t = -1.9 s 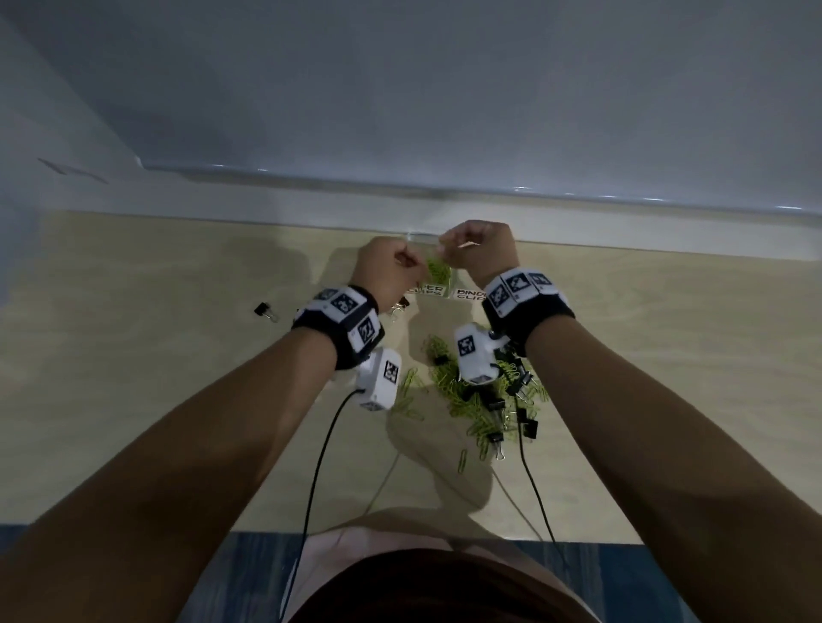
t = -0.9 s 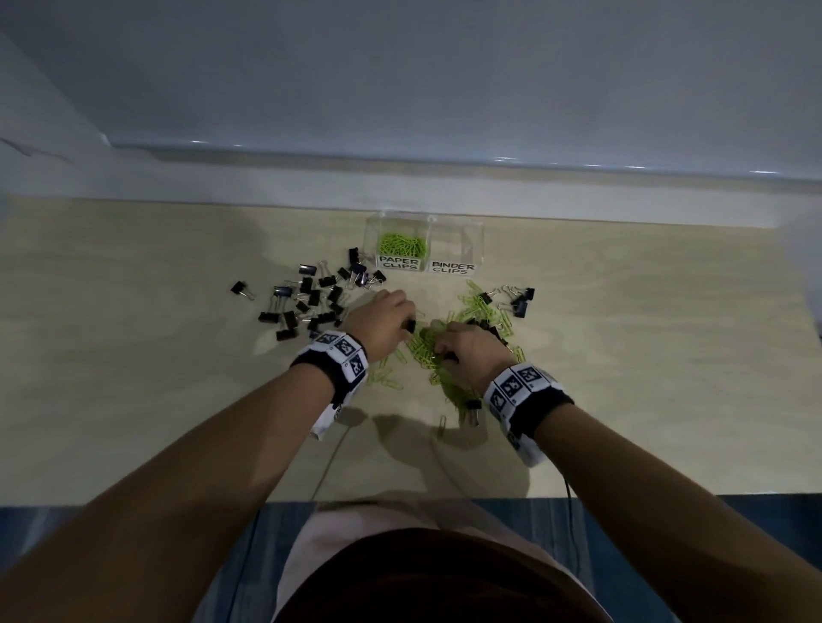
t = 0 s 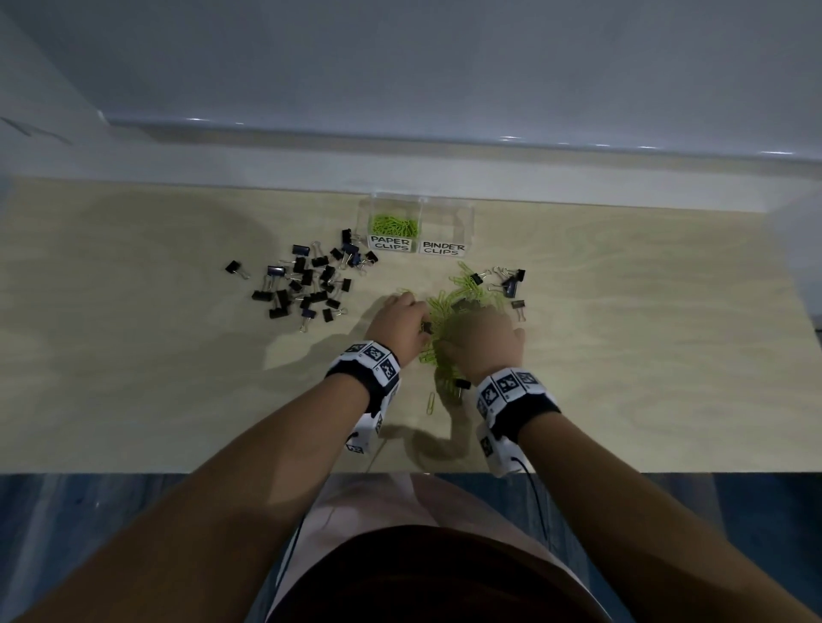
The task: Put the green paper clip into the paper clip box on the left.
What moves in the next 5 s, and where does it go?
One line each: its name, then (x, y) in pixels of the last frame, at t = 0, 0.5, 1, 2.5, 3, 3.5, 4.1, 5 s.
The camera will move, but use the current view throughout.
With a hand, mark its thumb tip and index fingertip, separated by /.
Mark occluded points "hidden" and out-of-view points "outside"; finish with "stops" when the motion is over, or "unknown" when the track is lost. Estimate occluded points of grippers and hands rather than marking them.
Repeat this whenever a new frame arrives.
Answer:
bunch of green paper clips: (439, 319) (439, 319) (439, 319) (439, 319) (418, 315) (423, 316) (394, 213) hidden
black binder clip: (425, 328) (375, 305) hidden hidden hidden hidden hidden hidden
left hand: (429, 334)/(426, 319) (377, 309)/(373, 302) (376, 363)/(368, 314) (396, 210)/(390, 203) (407, 338)/(401, 288) (414, 319)/(409, 312) (395, 245)/(388, 240) (406, 340)/(401, 306)
right hand: (441, 342)/(465, 335) (480, 336)/(477, 331) (466, 322)/(468, 294) (427, 218)/(419, 214) (435, 341)/(426, 290) (443, 319)/(438, 312) (399, 216)/(404, 205) (431, 343)/(412, 313)

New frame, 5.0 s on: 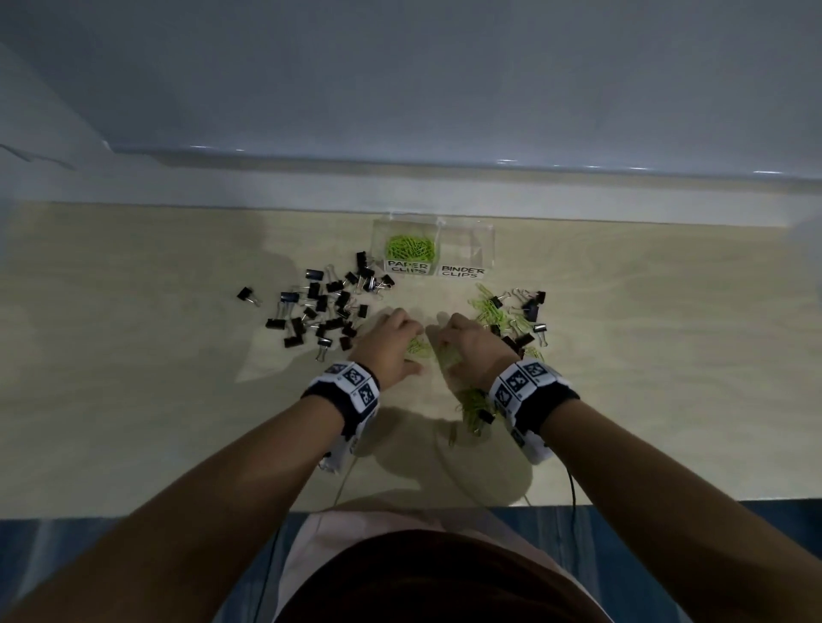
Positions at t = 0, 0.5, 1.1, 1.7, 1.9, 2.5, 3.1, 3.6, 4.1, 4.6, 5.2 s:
small bunch of green paper clips: (426, 349) (422, 302) (417, 241) hidden hidden hidden hidden hidden hidden hidden hidden
black binder clip: hidden hidden hidden hidden hidden hidden (535, 409) (575, 375) (586, 370) hidden hidden
black binder clip: hidden hidden hidden hidden hidden hidden (515, 391) (515, 391) (516, 391) (568, 373) hidden
left hand: (426, 369)/(420, 332) (414, 348)/(418, 340) (420, 248)/(416, 231) (410, 224)/(407, 223) (446, 278)/(444, 269) (484, 371)/(489, 363) (500, 373)/(509, 367) (402, 351)/(403, 342) (494, 423)/(497, 413) (414, 349)/(416, 334) (469, 362)/(470, 350)
right hand: (453, 372)/(432, 339) (456, 354)/(451, 357) (452, 258)/(448, 260) (507, 297)/(496, 297) (510, 353)/(507, 355) (505, 399)/(507, 393) (540, 424)/(524, 399) (568, 387)/(574, 370) (522, 398)/(519, 381) (548, 371)/(557, 360) (522, 362)/(521, 359)

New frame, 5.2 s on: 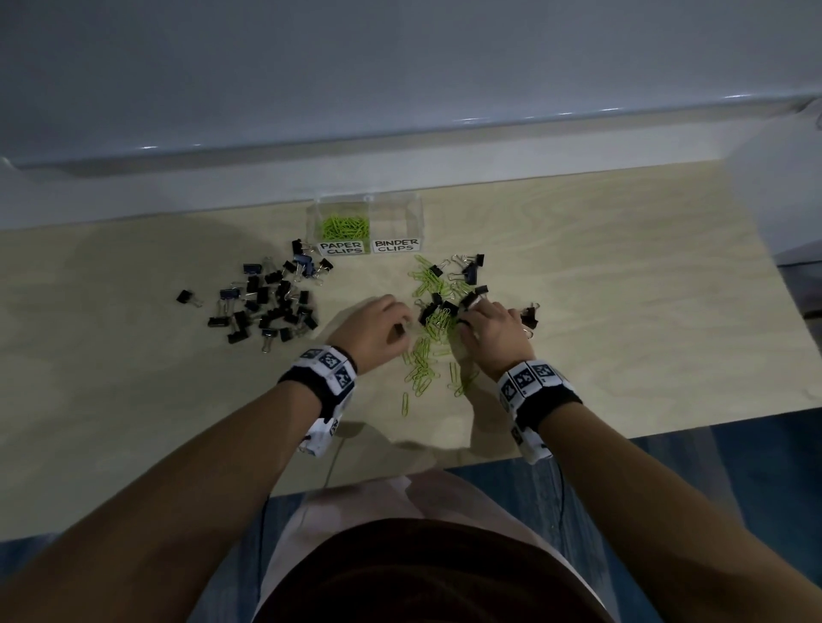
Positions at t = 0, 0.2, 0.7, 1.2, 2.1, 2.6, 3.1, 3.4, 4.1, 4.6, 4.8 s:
bunch of green paper clips: (428, 347) (428, 347) (428, 347) (428, 347) (428, 347) (428, 347) (428, 347) (428, 347) (423, 346) (416, 345) (408, 331)
black binder clip: (399, 330) (334, 299) hidden hidden hidden hidden hidden hidden hidden hidden hidden
black binder clip: (426, 312) (426, 312) (427, 313) (408, 308) hidden hidden hidden hidden hidden hidden hidden
black binder clip: hidden hidden hidden (451, 309) (472, 299) (521, 303) hidden hidden hidden hidden hidden
black binder clip: hidden hidden hidden (437, 299) (437, 299) (437, 299) (439, 299) (418, 304) hidden hidden hidden
black binder clip: hidden hidden hidden hidden hidden (470, 299) (473, 300) (504, 293) hidden hidden hidden
left hand: (409, 331)/(409, 320) (341, 301)/(338, 292) (424, 324)/(443, 303) (411, 313)/(421, 287) (362, 326)/(394, 310) (325, 299)/(329, 293) (440, 308)/(444, 289) (424, 308)/(426, 284) (388, 338)/(388, 315) (419, 372)/(407, 316) (412, 350)/(403, 309)
right hand: (463, 325)/(464, 323) (494, 305)/(488, 312) (470, 320)/(468, 309) (506, 308)/(505, 304) (476, 314)/(478, 311) (530, 300)/(533, 292) (472, 306)/(470, 301) (515, 287)/(507, 285) (445, 346)/(438, 324) (437, 365)/(442, 321) (427, 339)/(429, 304)

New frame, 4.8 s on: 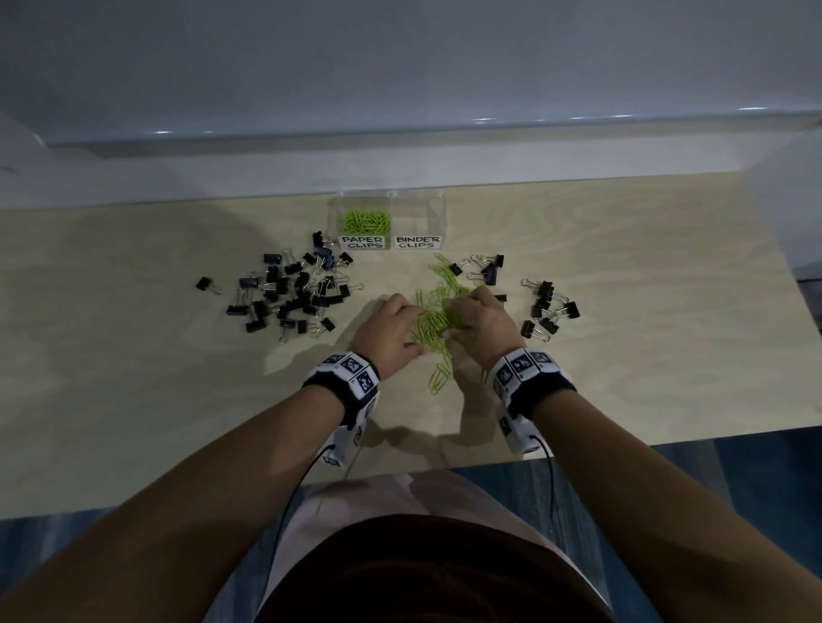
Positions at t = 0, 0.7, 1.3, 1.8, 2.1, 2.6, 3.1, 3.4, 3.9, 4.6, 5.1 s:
bunch of green paper clips: (432, 328) (440, 311) (370, 215) hidden hidden hidden hidden hidden hidden hidden hidden
bunch of green paper clips: hidden hidden (415, 315) (434, 321) (445, 325) (443, 327) (403, 264) (364, 204) hidden hidden hidden
left hand: (429, 348)/(422, 306) (409, 320)/(413, 321) (357, 202)/(358, 199) (419, 292)/(445, 272) (429, 347)/(431, 300) (429, 321)/(430, 316) (398, 269)/(399, 266) (350, 202)/(351, 199) (431, 281)/(448, 265) (431, 358)/(427, 309) (446, 344)/(442, 326)
right hand: (445, 337)/(448, 302) (465, 310)/(461, 302) (405, 215)/(394, 210) (431, 338)/(424, 328) (460, 346)/(474, 306) (466, 329)/(452, 319) (454, 278)/(452, 275) (379, 194)/(373, 193) (481, 286)/(465, 283) (472, 349)/(465, 327) (467, 352)/(459, 339)

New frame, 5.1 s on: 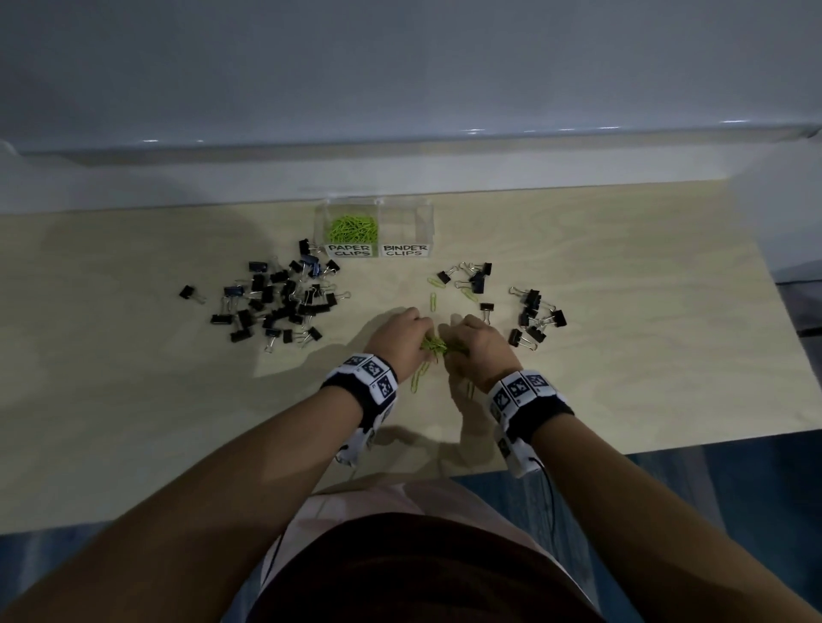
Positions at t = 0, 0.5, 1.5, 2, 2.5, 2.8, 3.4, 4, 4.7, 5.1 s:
bunch of green paper clips: (435, 346) (442, 305) hidden hidden hidden hidden hidden hidden hidden hidden
bunch of green paper clips: hidden (419, 345) (419, 345) (424, 345) (437, 350) (432, 345) (436, 334) (359, 224) hidden hidden
left hand: (434, 354)/(430, 335) (413, 326)/(410, 324) (421, 284)/(442, 270) (410, 362)/(417, 327) (425, 388)/(418, 329) (429, 354)/(423, 332) (410, 340)/(416, 342) (355, 246)/(351, 244) (394, 370)/(385, 322) (425, 363)/(422, 341)
right hand: (455, 362)/(447, 348) (450, 319)/(452, 312) (455, 313)/(443, 313) (478, 326)/(464, 304) (479, 387)/(469, 344) (451, 359)/(443, 336) (464, 331)/(461, 327) (371, 229)/(365, 217) (457, 367)/(438, 329) (441, 365)/(434, 350)

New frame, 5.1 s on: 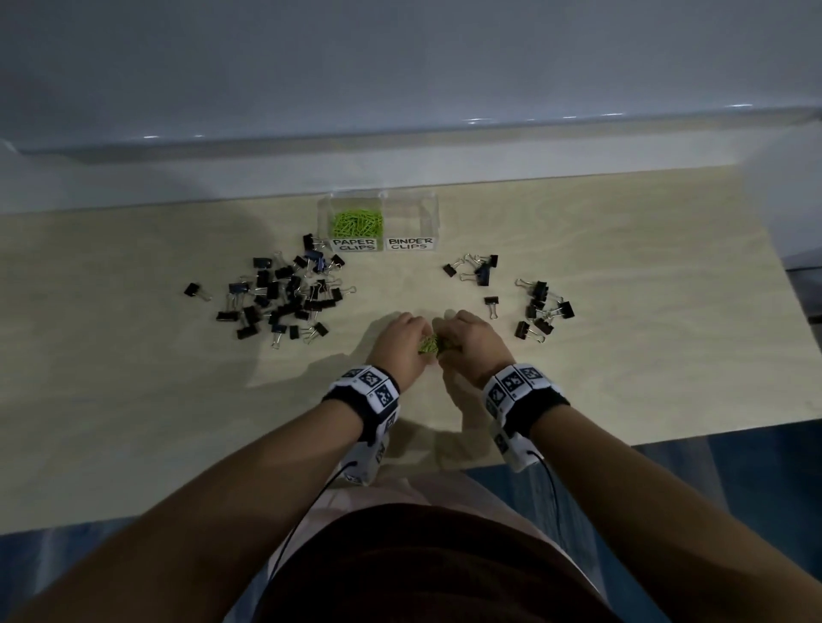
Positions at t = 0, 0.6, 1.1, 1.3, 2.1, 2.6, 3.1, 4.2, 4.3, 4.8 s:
small bunch of green paper clips: (430, 344) (433, 317) (362, 213) hidden hidden hidden hidden hidden hidden hidden
left hand: (432, 357)/(428, 334) (403, 329)/(406, 313) (346, 208)/(341, 181) (380, 271)/(382, 231) (429, 351)/(426, 345) (422, 335)/(417, 334) (428, 348)/(423, 340) (405, 342)/(408, 343) (408, 352)/(407, 348) (413, 358)/(414, 352)
right hand: (448, 358)/(441, 343) (450, 325)/(446, 321) (374, 215)/(369, 202) (431, 257)/(420, 252) (474, 349)/(471, 350) (484, 349)/(484, 341) (474, 363)/(472, 351) (473, 362)/(468, 359) (465, 361)/(461, 357) (455, 359)/(452, 339)

